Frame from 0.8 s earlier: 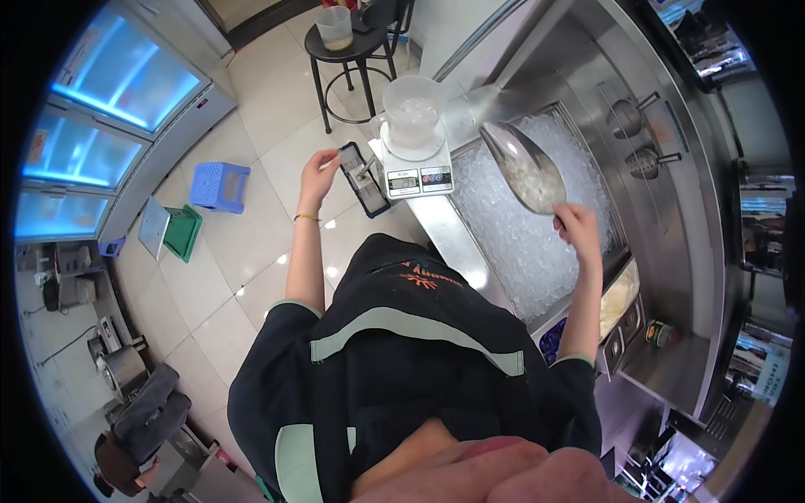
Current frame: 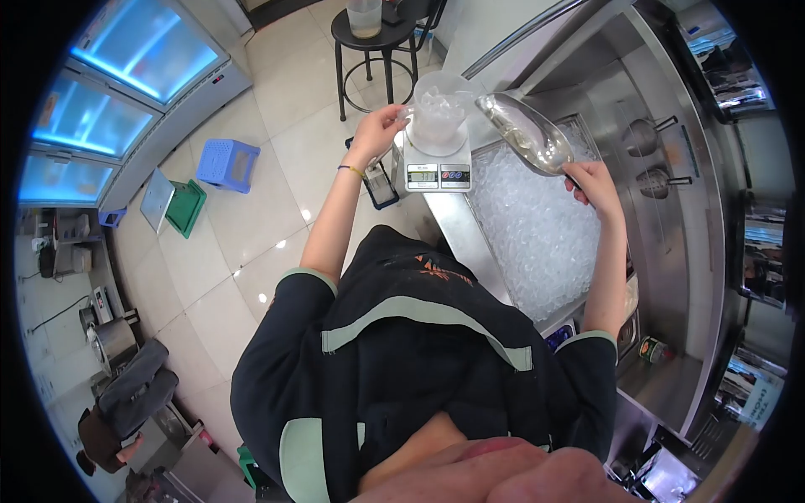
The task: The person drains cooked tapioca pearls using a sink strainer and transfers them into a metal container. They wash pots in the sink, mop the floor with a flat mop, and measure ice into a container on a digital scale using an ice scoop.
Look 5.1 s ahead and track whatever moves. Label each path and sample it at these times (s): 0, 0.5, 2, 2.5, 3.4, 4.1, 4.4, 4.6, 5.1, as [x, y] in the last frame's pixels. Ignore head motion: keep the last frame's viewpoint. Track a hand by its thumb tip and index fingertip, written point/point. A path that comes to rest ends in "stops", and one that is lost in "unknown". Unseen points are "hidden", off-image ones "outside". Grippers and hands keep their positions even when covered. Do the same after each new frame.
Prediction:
metal ice scoop: [528, 135] [571, 224] [505, 119] [495, 132] [596, 227] [578, 169] [474, 74] [441, 78] [488, 88]
left hand: [406, 124]/[405, 111] [402, 129]/[394, 113] [439, 119]/[435, 111] [437, 123]/[439, 113] [386, 124]/[373, 108] [381, 137]/[374, 124] [412, 121]/[408, 112] [412, 120]/[407, 115] [427, 121]/[419, 118]
right hand: [567, 166]/[568, 182] [577, 257]/[572, 268] [550, 130]/[560, 137] [527, 151]/[534, 166] [614, 257]/[617, 262] [621, 193]/[629, 188] [515, 65]/[519, 61] [467, 62]/[467, 56] [526, 74]/[536, 76]

